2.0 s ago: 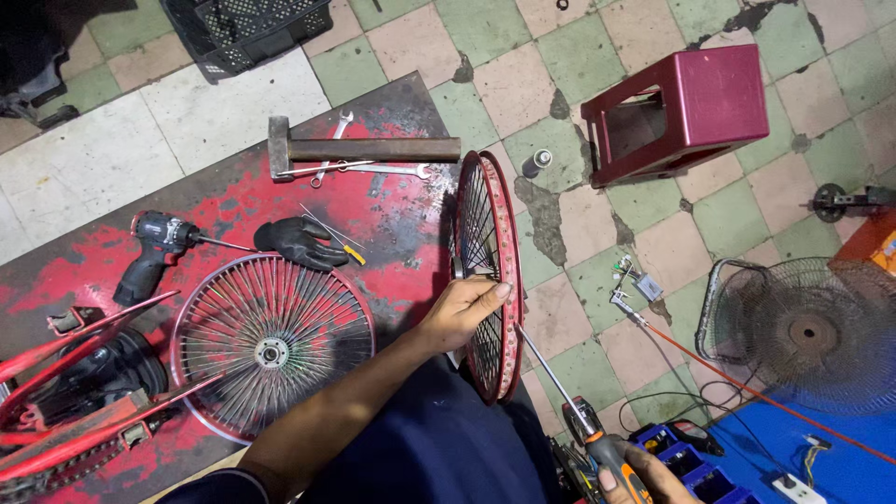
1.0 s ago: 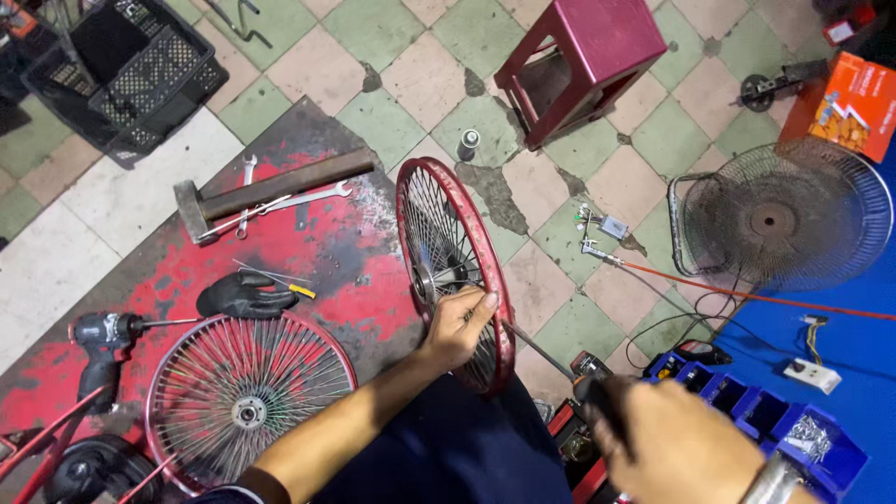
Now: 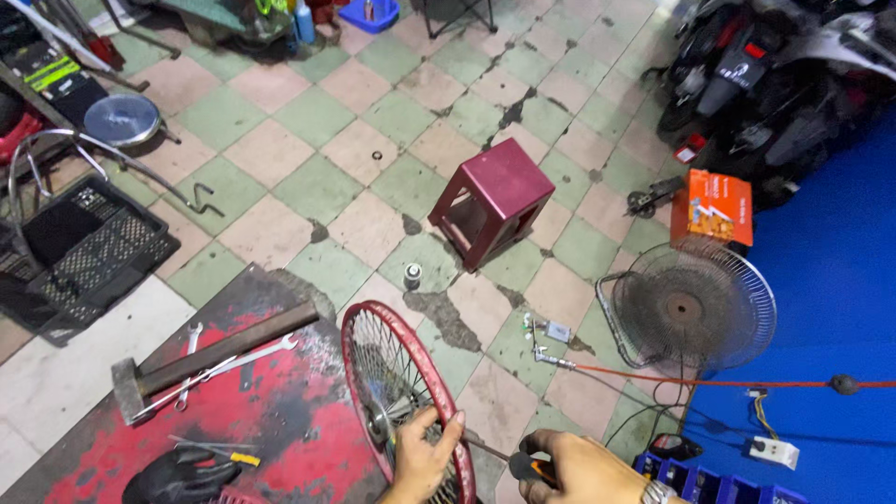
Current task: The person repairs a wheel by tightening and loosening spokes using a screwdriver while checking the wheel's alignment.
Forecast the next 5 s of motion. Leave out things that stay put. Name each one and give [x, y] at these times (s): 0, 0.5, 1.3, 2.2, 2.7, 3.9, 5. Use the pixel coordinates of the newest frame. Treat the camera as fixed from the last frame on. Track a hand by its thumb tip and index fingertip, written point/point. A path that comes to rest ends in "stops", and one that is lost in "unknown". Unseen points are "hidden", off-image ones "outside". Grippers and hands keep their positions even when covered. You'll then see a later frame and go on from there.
orange and black screwdriver: [521, 463] [529, 480] [530, 467] [536, 460] [535, 472] [531, 472] [525, 494]
left hand: [459, 420]/[454, 417] [450, 426]/[451, 439] [448, 416]/[450, 445] [443, 413]/[445, 443] [442, 416]/[433, 452] [433, 420]/[438, 453] [429, 426]/[419, 460]
right hand: [530, 489]/[524, 449] outside/[529, 465] [551, 500]/[536, 464] [563, 486]/[541, 456] outside/[527, 459] [537, 495]/[530, 469] outside/[548, 500]

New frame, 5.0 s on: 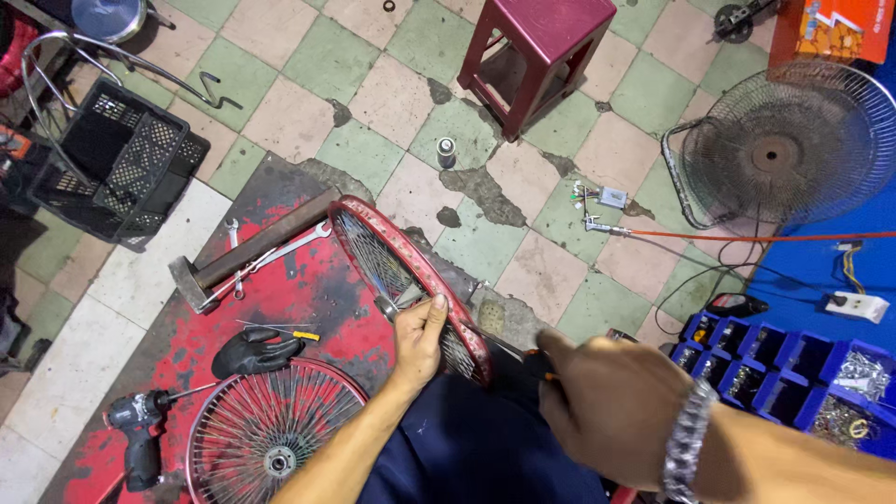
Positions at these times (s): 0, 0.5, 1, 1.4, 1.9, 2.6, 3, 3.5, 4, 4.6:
red spoked wheel rim: [410, 290] [406, 292] [405, 309] [397, 313] [392, 310] [398, 315] [401, 313] [430, 326] [437, 346] [439, 339]
orange and black screwdriver: [535, 363] [558, 399] [554, 445] [550, 444] [551, 446] [548, 434] [513, 387] [552, 390] [578, 463] [566, 431]
left hand: [441, 297]/[436, 327] [457, 324]/[465, 337] [455, 346]/[438, 376] [452, 352]/[433, 383] [452, 352]/[466, 361] [433, 346]/[448, 353] [412, 365]/[401, 344] [473, 370]/[469, 335] [481, 422]/[509, 369] [478, 409]/[517, 361]
right hand: [554, 397]/[560, 366] [577, 450]/[570, 416] [563, 481]/[566, 464] [560, 476]/[554, 465] [553, 477]/[552, 464] [568, 465]/[584, 404] [537, 426]/[544, 376] [568, 427]/[594, 412] outside/[588, 478] [577, 468]/[565, 434]

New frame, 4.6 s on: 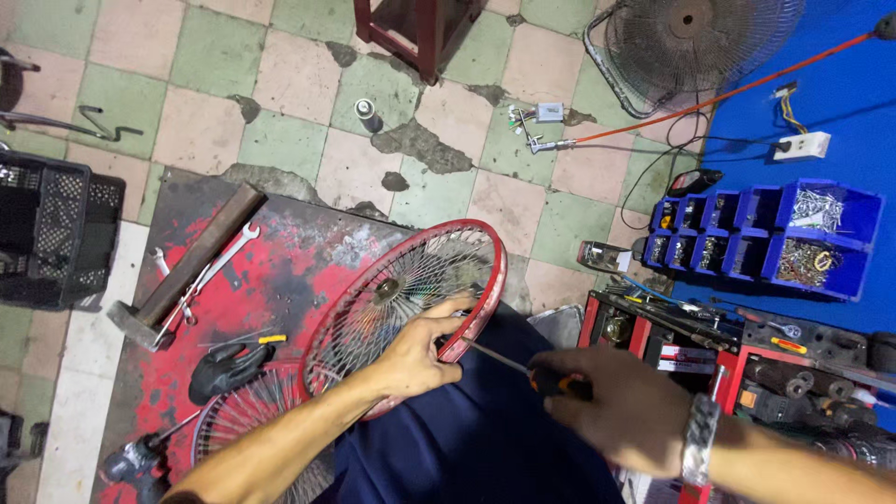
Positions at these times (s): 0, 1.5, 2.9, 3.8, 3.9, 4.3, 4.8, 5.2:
red spoked wheel rim: [403, 316] [414, 315] [334, 289] [316, 283] [317, 283] [307, 283] [313, 284] [316, 282]
orange and black screwdriver: [539, 375] [544, 370] [441, 188] [373, 209] [374, 210] [361, 210] [360, 211] [367, 205]
thin metal spoke: hidden hidden [355, 343] hidden hidden hidden hidden [302, 318]
left hand: [458, 373]/[487, 317] [463, 364]/[487, 314] [344, 306]/[353, 261] [329, 270]/[321, 257] [329, 271]/[321, 258] [319, 275]/[307, 266] [322, 272]/[312, 263] [332, 273]/[336, 253]
right hand: [553, 409]/[541, 377] [568, 391]/[581, 383] [422, 260]/[419, 224] [353, 266]/[364, 259] [354, 266]/[370, 260] [347, 269]/[358, 263] [346, 271]/[355, 262] [357, 267]/[373, 252]

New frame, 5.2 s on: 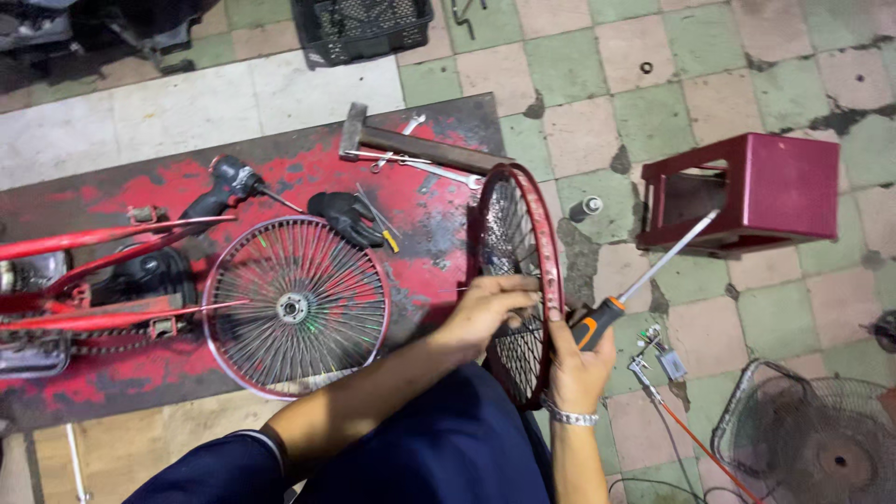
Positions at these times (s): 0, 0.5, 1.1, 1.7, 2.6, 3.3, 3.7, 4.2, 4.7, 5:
red spoked wheel rim: [515, 286] [494, 290] [504, 288] [509, 282] [462, 287] [454, 291] [493, 288] [508, 294] [499, 287] [496, 282]
orange and black screwdriver: [619, 300] [591, 288] [584, 296] [611, 287] [535, 299] [548, 264] [583, 260] [632, 265] [552, 251] [583, 250]
thin metal spoke: [473, 288] hidden hidden [472, 283] [434, 291] hidden hidden [475, 327] [405, 250] [395, 267]
left hand: [534, 296]/[545, 287] [514, 306]/[510, 291] [521, 303]/[518, 285] [412, 250]/[411, 251] [423, 299]/[420, 301] [426, 285]/[424, 263] [523, 299]/[525, 244] [518, 273]/[517, 256] [420, 228]/[418, 233] [409, 253]/[396, 263]
right hand: [556, 316]/[575, 322] [528, 321]/[548, 314] [518, 323]/[540, 327] [545, 314]/[569, 316] [495, 316]/[501, 308] [508, 274]/[522, 279] [546, 267]/[560, 273] [562, 270]/[580, 282] [520, 262]/[541, 269] [536, 251]/[547, 261]

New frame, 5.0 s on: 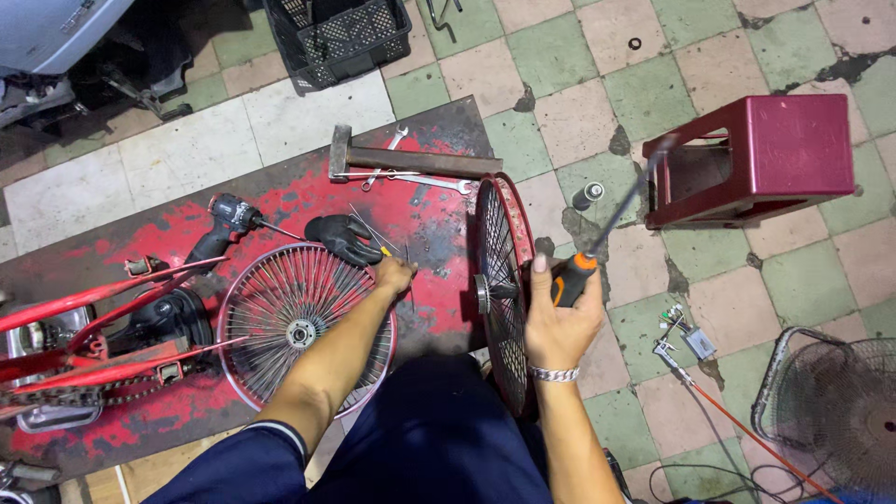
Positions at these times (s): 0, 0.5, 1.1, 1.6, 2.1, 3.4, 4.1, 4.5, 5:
red spoked wheel rim: [505, 293] [492, 294] [497, 303] [510, 284] [523, 243] [559, 262] [567, 272] stops
orange and black screwdriver: [592, 252] [609, 274] [610, 297] [634, 311] [602, 345] [599, 411] [628, 413] [645, 402] [660, 404]
left hand: [423, 261]/[410, 273] [478, 293]/[489, 288] [484, 304]/[491, 295] [512, 321]/[515, 271] [527, 310]/[521, 245] [554, 325]/[565, 284] [562, 337]/[581, 302] [572, 331]/[592, 298] [570, 333]/[593, 304]
right hand: [543, 258]/[556, 266] [567, 281]/[552, 288] [568, 304]/[551, 308] [589, 316]/[578, 304] [564, 359]/[565, 365] [590, 460]/[626, 420] [628, 460]/[656, 419] [645, 445]/[662, 413] [656, 444]/[664, 409]

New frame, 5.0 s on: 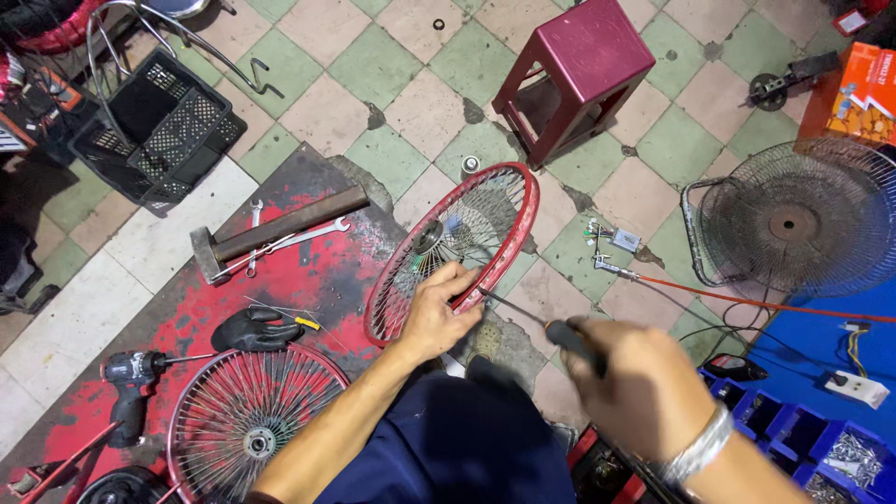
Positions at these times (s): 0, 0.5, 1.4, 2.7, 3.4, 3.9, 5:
red spoked wheel rim: [452, 255] [455, 258] [462, 271] [465, 278] stops
orange and black screwdriver: [553, 329] [549, 343] [508, 414] [503, 413] [507, 429] [508, 431] [516, 441]
left hand: [477, 307]/[482, 273] [481, 312]/[484, 276] [473, 347]/[475, 315] [479, 344]/[478, 316] [473, 357]/[482, 331] [468, 359]/[477, 334] [479, 359]/[483, 347]
right hand: [564, 365]/[559, 332] [573, 381]/[570, 344] [516, 453]/[513, 442] [517, 453]/[529, 438] [503, 485]/[507, 428] [512, 493]/[511, 407] [522, 495]/[512, 454]

